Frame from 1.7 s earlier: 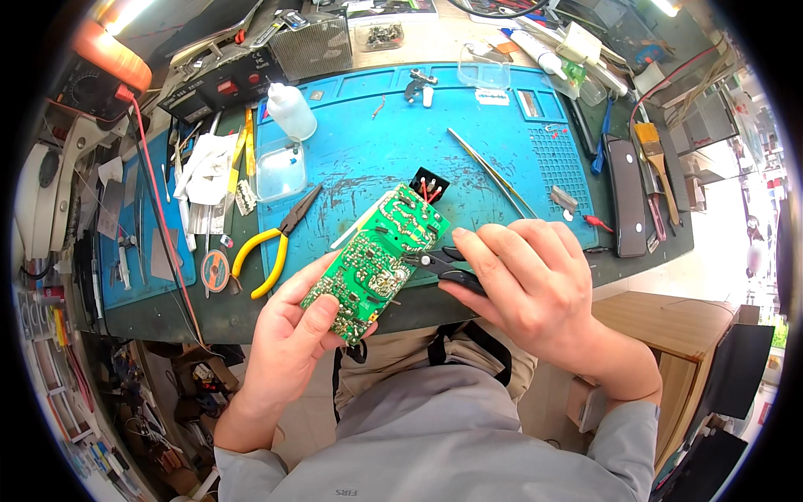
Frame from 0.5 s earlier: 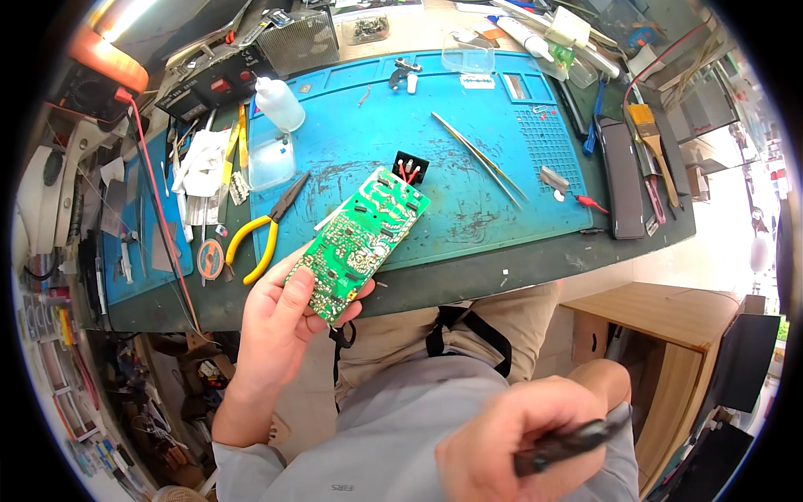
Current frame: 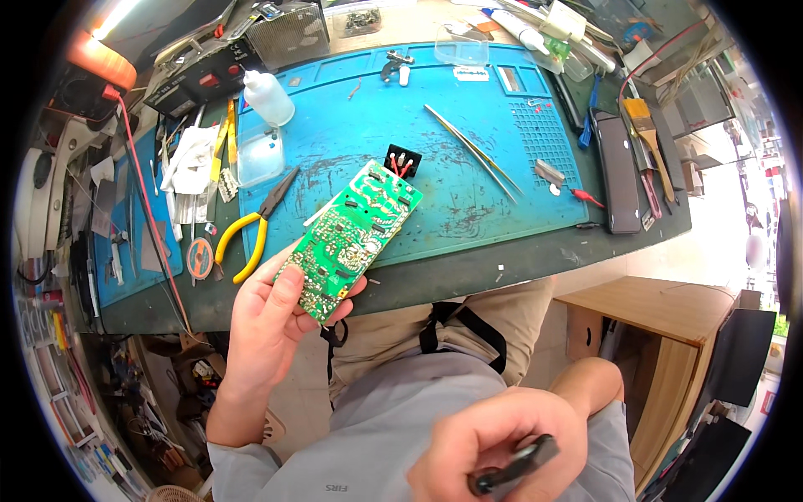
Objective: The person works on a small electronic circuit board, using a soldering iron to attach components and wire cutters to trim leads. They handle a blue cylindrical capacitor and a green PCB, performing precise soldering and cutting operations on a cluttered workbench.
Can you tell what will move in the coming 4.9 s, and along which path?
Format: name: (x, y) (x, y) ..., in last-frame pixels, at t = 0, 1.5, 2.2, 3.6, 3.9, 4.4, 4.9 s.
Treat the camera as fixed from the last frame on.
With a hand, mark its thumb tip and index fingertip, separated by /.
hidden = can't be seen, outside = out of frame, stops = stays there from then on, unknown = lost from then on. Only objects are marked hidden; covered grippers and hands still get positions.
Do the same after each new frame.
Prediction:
power supply circuit board: (350, 241) (355, 239) (354, 239) (371, 249) (394, 231) (385, 232) (385, 232)
black wire cutters: (514, 464) (539, 151) stops
left hand: (294, 260)/(325, 234) (266, 238)/(331, 228) (262, 239)/(327, 227) (382, 322)/(310, 267) (388, 290)/(330, 231) (268, 328)/(247, 308) (148, 313)/(137, 302)
right hand: outside (538, 185)/(550, 159) outside (463, 226)/(448, 203) (471, 211)/(465, 199) (517, 195)/(506, 171) (537, 196)/(529, 172)

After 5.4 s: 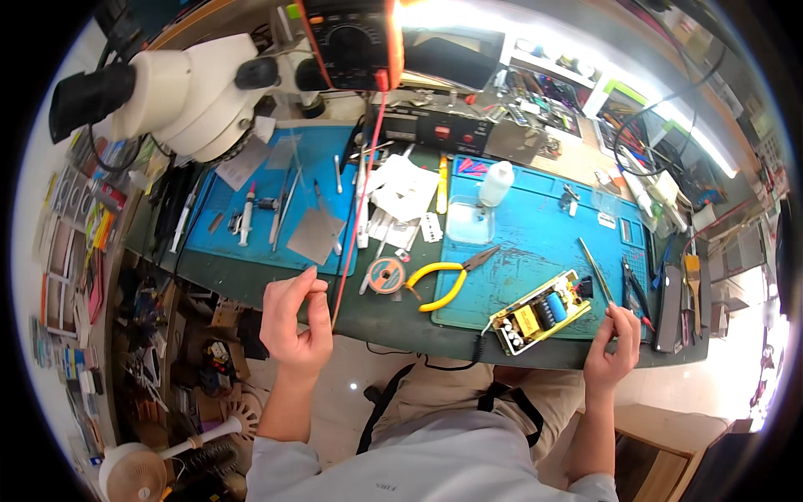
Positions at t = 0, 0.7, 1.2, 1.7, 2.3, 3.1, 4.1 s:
power supply circuit board: (540, 312) (540, 312) (540, 312) (540, 312) (540, 312) (526, 321) (510, 290)
left hand: (315, 289)/(312, 270) (468, 225)/(465, 219) (449, 220)/(448, 215) (467, 202)/(469, 190) (462, 198)/(463, 193) (480, 291)/(488, 277) (315, 352)/(316, 344)
right hand: (611, 318)/(612, 305) (600, 325)/(604, 311) (601, 331)/(610, 316) (651, 319)/(682, 305) (653, 327)/(682, 298) (539, 346)/(527, 286) (378, 299)/(376, 288)

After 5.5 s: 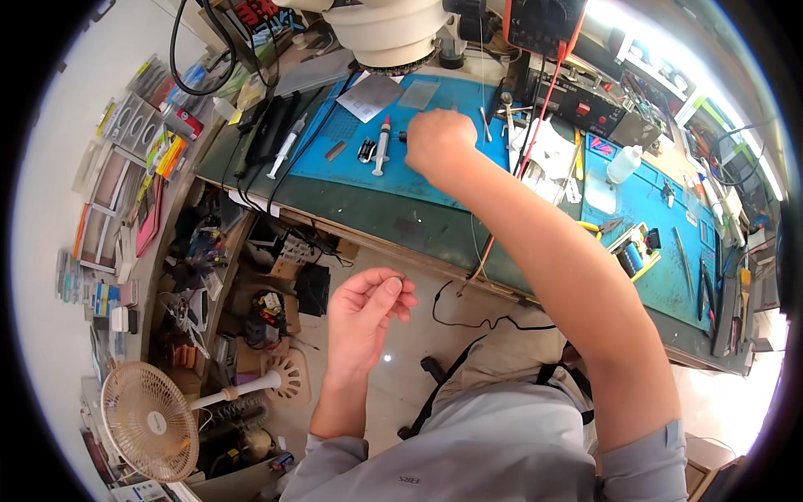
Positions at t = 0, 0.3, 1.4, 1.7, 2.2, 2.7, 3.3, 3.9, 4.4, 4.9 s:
metal scalpel: hidden hidden (690, 325) (682, 319) (685, 309) (669, 290) (698, 286) (682, 320) stops
tiny blue component: hidden hidden (665, 320) (657, 318) (654, 317) (648, 303) stops
left hand: (390, 280)/(398, 272) (394, 288)/(398, 281) (664, 318)/(660, 317) (655, 318)/(653, 315) (654, 317)/(649, 318) (637, 321)/(651, 299) (645, 334)/(643, 300) stops
right hand: (426, 156)/(426, 151) (432, 146)/(433, 138) (664, 327)/(670, 316) (665, 321)/(671, 314) (663, 325)/(666, 317) (662, 299)/(666, 295) (691, 314)/(692, 289) (658, 335)/(671, 312) stops

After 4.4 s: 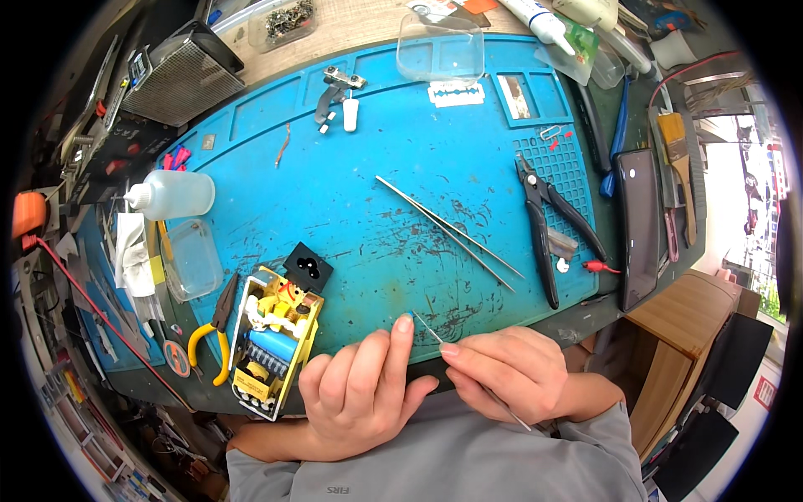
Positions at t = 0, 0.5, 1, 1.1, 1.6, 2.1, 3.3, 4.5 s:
metal scalpel: (469, 370) (471, 369) (471, 370) (470, 370) (476, 372) (480, 372) (461, 355) (457, 357)
left hand: (434, 377)/(398, 322) (432, 377)/(397, 324) (432, 378)/(396, 325) (431, 377)/(396, 325) (429, 375)/(394, 324) (399, 332)/(387, 295) (408, 361)/(403, 323) (402, 362)/(400, 323)

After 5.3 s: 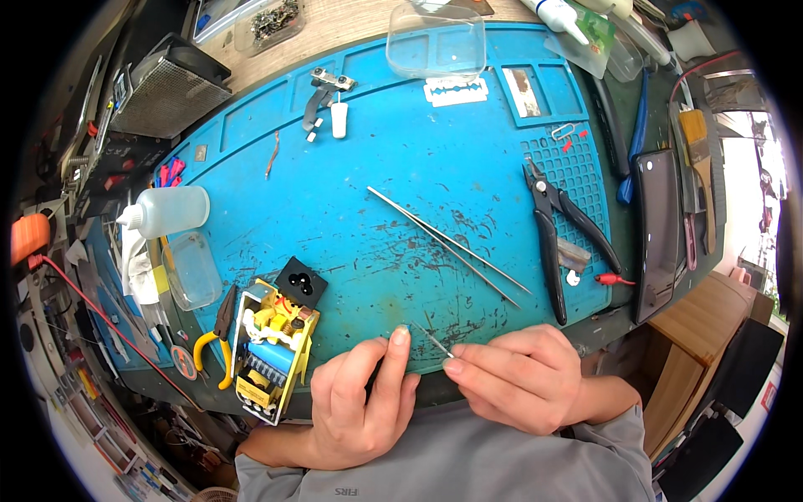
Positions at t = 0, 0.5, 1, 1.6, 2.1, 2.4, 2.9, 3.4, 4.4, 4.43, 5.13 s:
metal scalpel: (460, 365) (465, 361) (453, 366) (455, 364) (456, 359) (456, 359) (455, 361) (456, 363) (476, 370) (476, 370) (471, 364)
tiny blue component: (405, 326) (403, 325) (403, 323) (405, 320) (408, 316) (408, 315) (407, 317) (408, 318) (404, 313) (403, 313) (402, 306)
left hand: (400, 371)/(400, 333) (399, 370)/(396, 332) (394, 339)/(393, 324) (391, 330)/(386, 323) (393, 327)/(386, 320) (393, 328)/(386, 321) (393, 327)/(385, 320) (394, 329)/(388, 324) (393, 325)/(388, 320) (393, 323)/(387, 318) (392, 346)/(397, 312)

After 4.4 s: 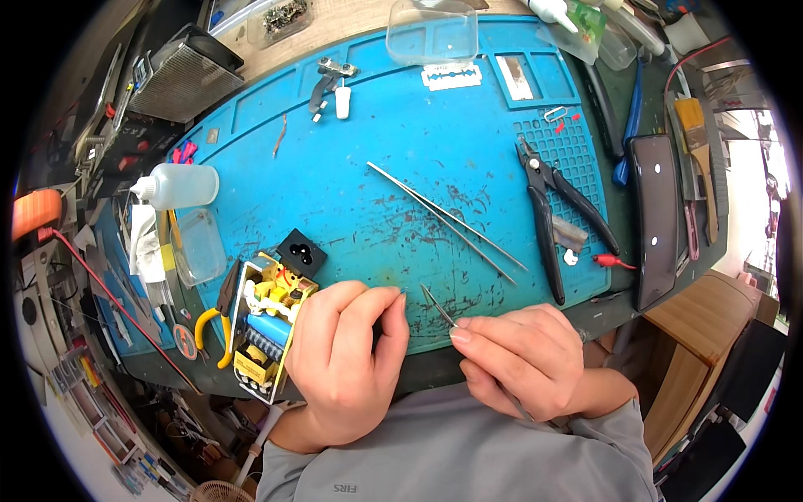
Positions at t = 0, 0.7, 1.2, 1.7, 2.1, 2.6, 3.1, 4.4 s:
metal scalpel: (474, 351) (469, 345) (468, 334) (467, 337) (469, 334) (468, 333) (468, 331) (464, 341)
left hand: (392, 304)/(386, 296) (391, 328)/(396, 289) (386, 330)/(394, 296) (368, 337)/(394, 294) (383, 323)/(394, 293) (394, 315)/(392, 292) stops

